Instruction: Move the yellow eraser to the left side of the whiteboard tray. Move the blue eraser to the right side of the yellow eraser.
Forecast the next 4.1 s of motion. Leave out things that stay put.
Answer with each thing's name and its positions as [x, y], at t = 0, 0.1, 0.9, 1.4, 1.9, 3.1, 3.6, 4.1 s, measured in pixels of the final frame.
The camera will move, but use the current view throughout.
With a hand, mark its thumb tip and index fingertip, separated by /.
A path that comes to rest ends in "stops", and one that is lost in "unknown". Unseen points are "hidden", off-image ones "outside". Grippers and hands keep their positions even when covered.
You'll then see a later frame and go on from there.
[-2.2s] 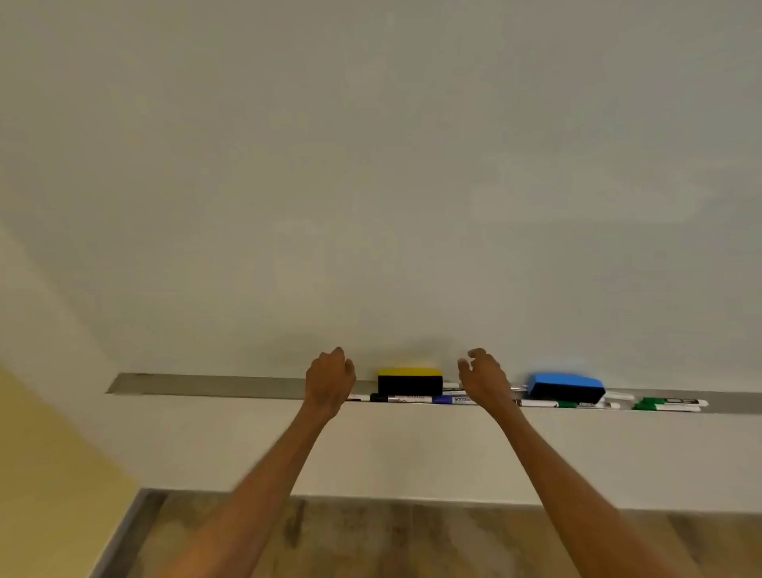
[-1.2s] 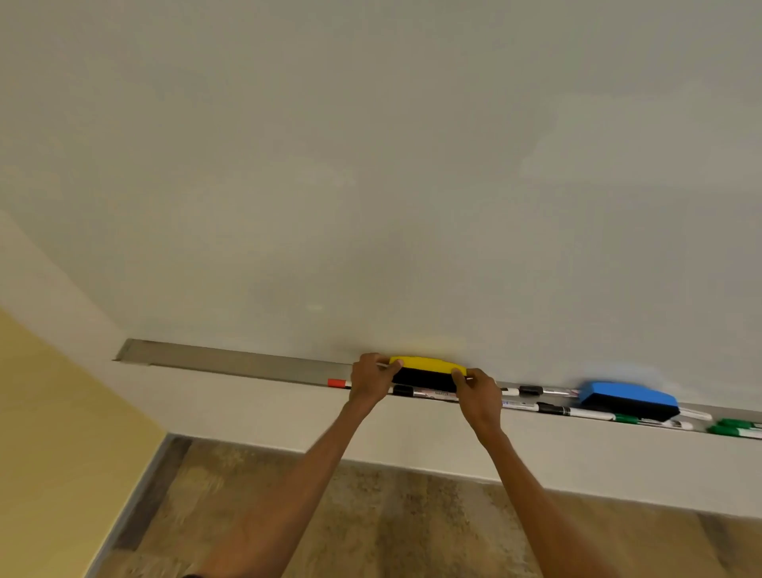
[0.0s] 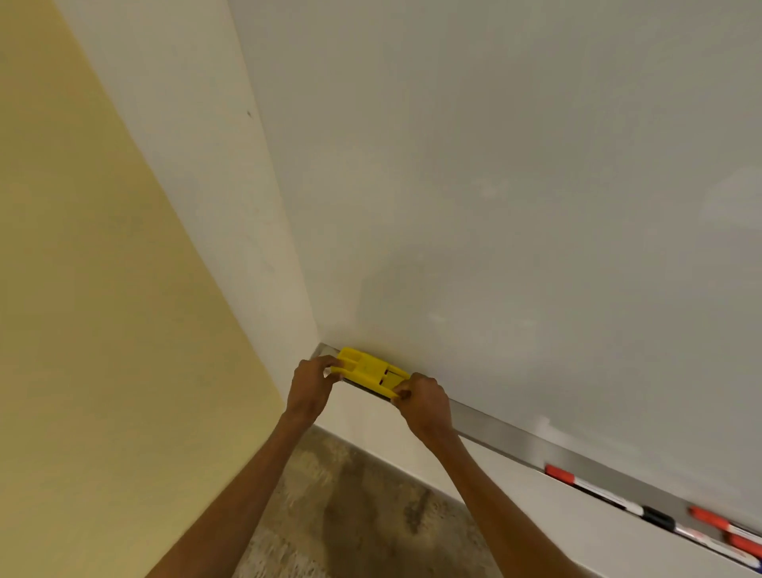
yellow eraser: [369, 372] [362, 370] [355, 367] stops
blue eraser: outside outside outside outside outside outside outside [503, 419]
left hand: [342, 376]/[343, 367] [333, 372]/[332, 364] [330, 374]/[338, 357] [475, 406]/[473, 390] [758, 538]/[710, 495] outside [745, 537]/[734, 507] [470, 426]/[471, 415]
right hand: [394, 399]/[392, 397] [387, 393]/[384, 396] [393, 395]/[400, 388] [561, 453]/[559, 449] outside outside outside [534, 458]/[538, 450]

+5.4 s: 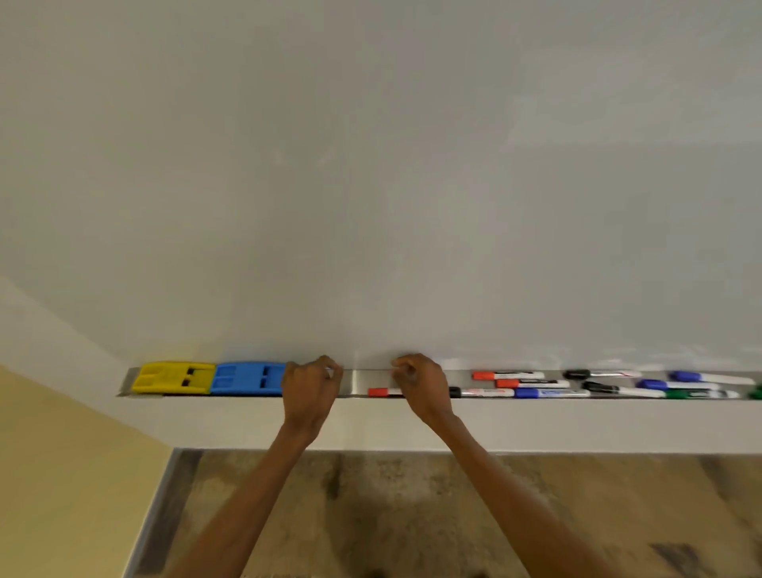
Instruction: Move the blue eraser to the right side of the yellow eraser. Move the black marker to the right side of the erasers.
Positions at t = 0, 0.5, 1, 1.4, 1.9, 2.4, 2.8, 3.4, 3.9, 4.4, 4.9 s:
black marker with red print: [481, 392] [481, 392] [488, 393] [498, 386] [506, 401] [508, 397] [490, 405] [396, 423] [292, 440] [283, 417] [341, 375]
black marker with red print: [601, 374] [601, 374] [601, 374] [601, 374] [601, 374] [601, 374] [583, 382] [460, 359] [315, 380] [310, 391] [318, 391]
black marker with black label: [621, 390] [621, 390] [597, 389] [593, 389] [592, 392] [604, 377] [584, 377] [475, 366] [327, 376] [325, 381] [411, 404]
left hand: [336, 371]/[334, 382] [487, 389]/[487, 379] [485, 389]/[485, 389] [488, 389]/[494, 384] [507, 409]/[515, 401] [510, 404]/[516, 399] [495, 412]/[498, 406] [394, 433]/[395, 428] [277, 449]/[280, 441] [268, 423]/[271, 415] [318, 385]/[326, 372]
right hand: [397, 370]/[394, 367] [559, 387]/[552, 383] [634, 391]/[626, 386] [628, 391]/[616, 383] [637, 396]/[619, 388] [627, 385]/[627, 380] [620, 389]/[610, 380] [499, 381]/[486, 362] [328, 384]/[327, 369] [319, 388]/[321, 381] [420, 412]/[409, 393]

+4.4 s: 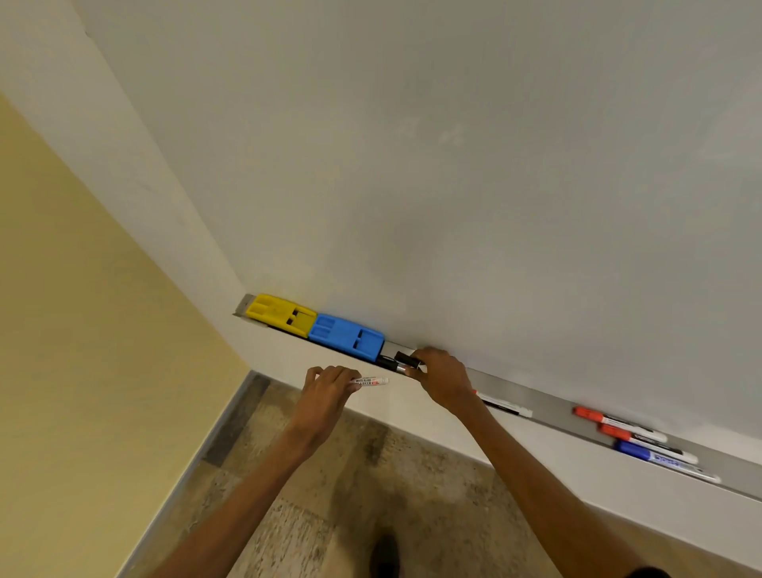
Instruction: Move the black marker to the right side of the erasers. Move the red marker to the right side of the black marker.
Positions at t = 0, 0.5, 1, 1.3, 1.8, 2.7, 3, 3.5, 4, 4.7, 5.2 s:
black marker with red print: [364, 381] [428, 360] [428, 371] [425, 370] [405, 360] stops
black marker with black label: [411, 361] [498, 415] [516, 426] [480, 388] [404, 348] [415, 353] stops
red marker: [502, 404] [502, 404] [502, 404] [502, 404] [502, 404] [502, 404] [508, 406] [489, 401] [510, 421] [521, 440] [584, 420]
red marker: [620, 424] [620, 424] [620, 424] [620, 424] [620, 424] [620, 424] [620, 424] [620, 424] [620, 424] [620, 424] [639, 437]
red marker: [648, 443] [648, 443] [648, 443] [648, 443] [648, 443] [648, 443] [648, 443] [648, 443] [641, 441] [647, 443] outside
left hand: [355, 383]/[359, 377] [408, 364]/[419, 354] [410, 369]/[422, 355] [394, 368]/[411, 348] [356, 393]/[365, 369] [437, 390]/[445, 380] [506, 403]/[510, 389] [518, 413]/[517, 407] [542, 432]/[548, 423] [553, 452]/[559, 444] [631, 451]/[626, 439]
right hand: [407, 367]/[409, 361] [508, 428]/[500, 404] [522, 441]/[518, 418] [489, 399]/[485, 384] [425, 378]/[413, 353] [513, 426]/[506, 409] [582, 500]/[575, 482] [618, 501]/[611, 485] [688, 464]/[677, 446] [685, 461]/[677, 450] outside

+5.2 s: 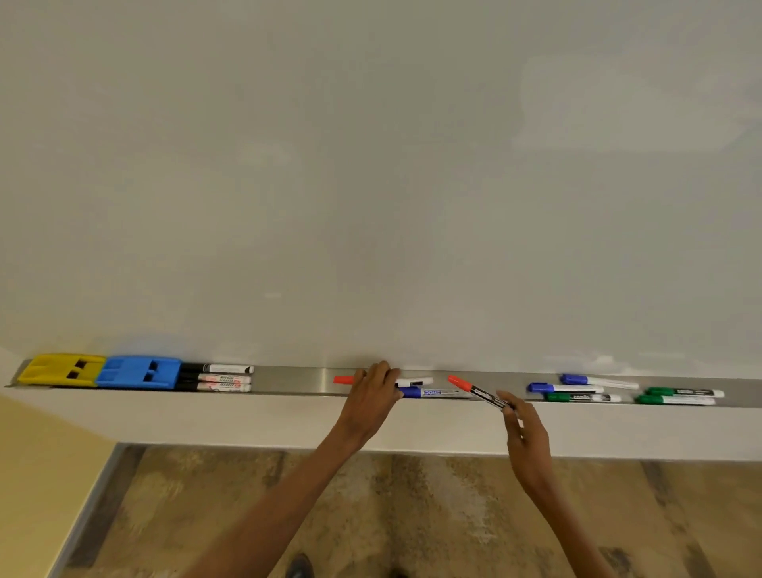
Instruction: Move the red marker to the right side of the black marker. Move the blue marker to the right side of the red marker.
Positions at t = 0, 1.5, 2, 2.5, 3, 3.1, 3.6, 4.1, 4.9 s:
red marker: [367, 380] [98, 437] [99, 430] [209, 380] [248, 376] [250, 374] [252, 374] [277, 377] [294, 381]
red marker: [412, 380] [183, 408] [180, 408] [271, 372] [299, 382] [300, 381] [294, 373] [284, 367] [292, 373]
red marker: [480, 392] [299, 387] [278, 391] [290, 389] stops
left hand: [396, 394]/[395, 385] [148, 436]/[158, 416] [148, 430]/[157, 412] [239, 384]/[252, 372] [274, 381]/[285, 374] [274, 382]/[285, 374] [279, 378]/[294, 361] [264, 373]/[271, 361] [283, 375]/[290, 364]
right hand: [507, 410]/[500, 394] [323, 391]/[317, 379] [306, 396]/[297, 383] [367, 417]/[367, 399] [394, 436]/[395, 418] [375, 423]/[375, 408] [292, 374]/[286, 364] [311, 371]/[308, 365] [346, 376]/[345, 368]

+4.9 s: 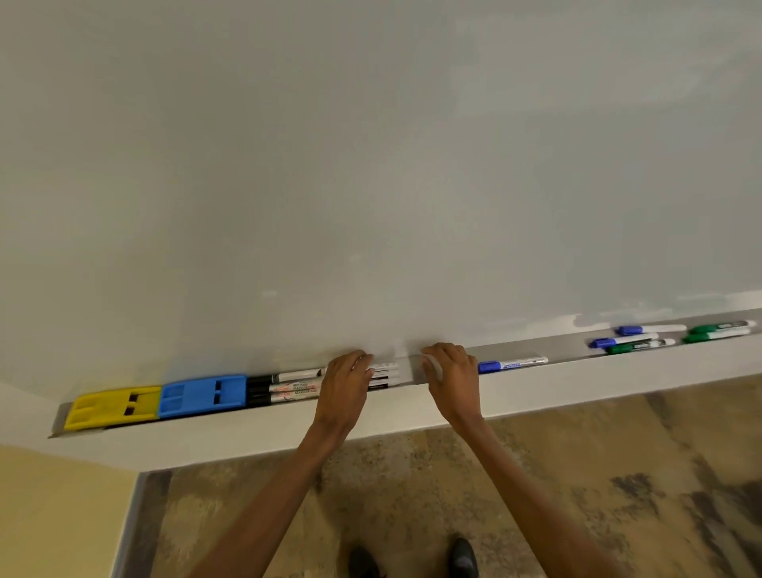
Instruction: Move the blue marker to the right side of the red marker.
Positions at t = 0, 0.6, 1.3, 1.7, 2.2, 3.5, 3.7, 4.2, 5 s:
blue marker: [513, 364] [513, 364] [526, 362] [521, 363] [528, 360] [439, 356] [381, 377] [357, 380] [448, 354]
blue marker: [624, 340] [624, 340] [624, 340] [603, 343] [613, 323] [515, 334] [458, 352] [420, 373] [417, 377]
blue marker: [651, 329] [651, 329] [651, 329] [651, 329] [651, 329] [573, 338] [512, 352] [474, 367] [536, 391]
left hand: [366, 372]/[370, 359] [495, 382]/[493, 362] [527, 363]/[524, 364] [524, 369]/[523, 364] [530, 363]/[531, 359] [448, 364]/[441, 359] [386, 389]/[383, 383] [354, 398]/[352, 384] [446, 361]/[448, 354]
right hand: [429, 362]/[426, 354] [547, 404]/[565, 388] [633, 361]/[630, 350] [619, 345]/[608, 336] [638, 339]/[622, 319] [560, 338]/[552, 331] [499, 354]/[488, 347] [453, 370]/[445, 362] [527, 389]/[512, 372]

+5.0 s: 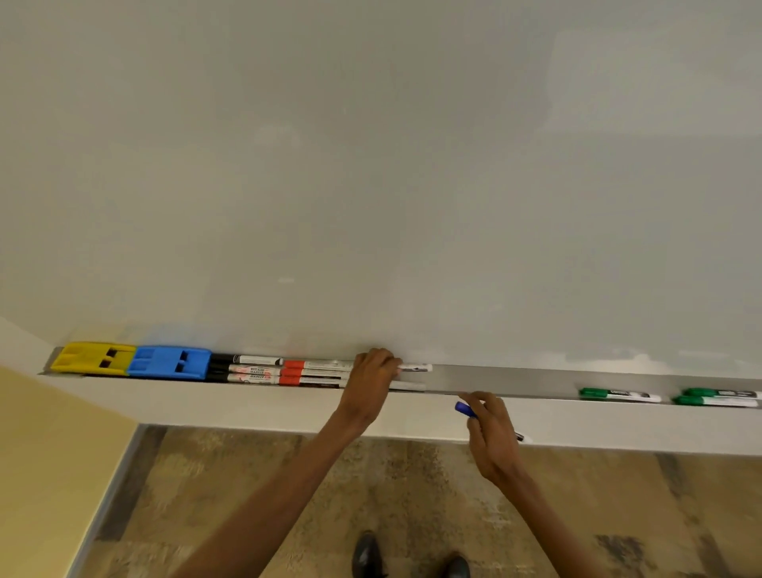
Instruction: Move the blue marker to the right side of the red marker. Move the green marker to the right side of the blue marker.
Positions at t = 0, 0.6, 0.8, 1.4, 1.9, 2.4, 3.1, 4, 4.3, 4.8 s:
blue marker: [407, 367] [406, 378] [402, 378] [377, 375] stops
blue marker: [487, 422] [517, 440] [504, 427] [407, 369] [383, 365] stops
green marker: [620, 394] [620, 394] [620, 394] [620, 394] [620, 394] [620, 394] [620, 394] [631, 396] [636, 389] [618, 384]
green marker: [716, 400] [716, 400] [716, 400] [716, 400] [716, 400] [716, 400] [716, 400] [716, 400] [697, 402] [691, 402]
left hand: [395, 372]/[400, 367] [390, 379]/[399, 373] [385, 378]/[393, 373] [320, 380]/[321, 364] [298, 392]/[301, 384] [341, 382]/[343, 362] [557, 395]/[561, 380] [643, 395]/[645, 396] [645, 387]/[651, 390] [631, 384]/[635, 384]
right hand: [473, 417]/[462, 397] [502, 434]/[489, 412] [488, 421]/[478, 403] [399, 382]/[386, 361] [375, 390]/[364, 366] [420, 380]/[413, 368] [641, 410]/[640, 395] [749, 419]/[738, 402] [735, 407]/[720, 396] [716, 403]/[697, 390]

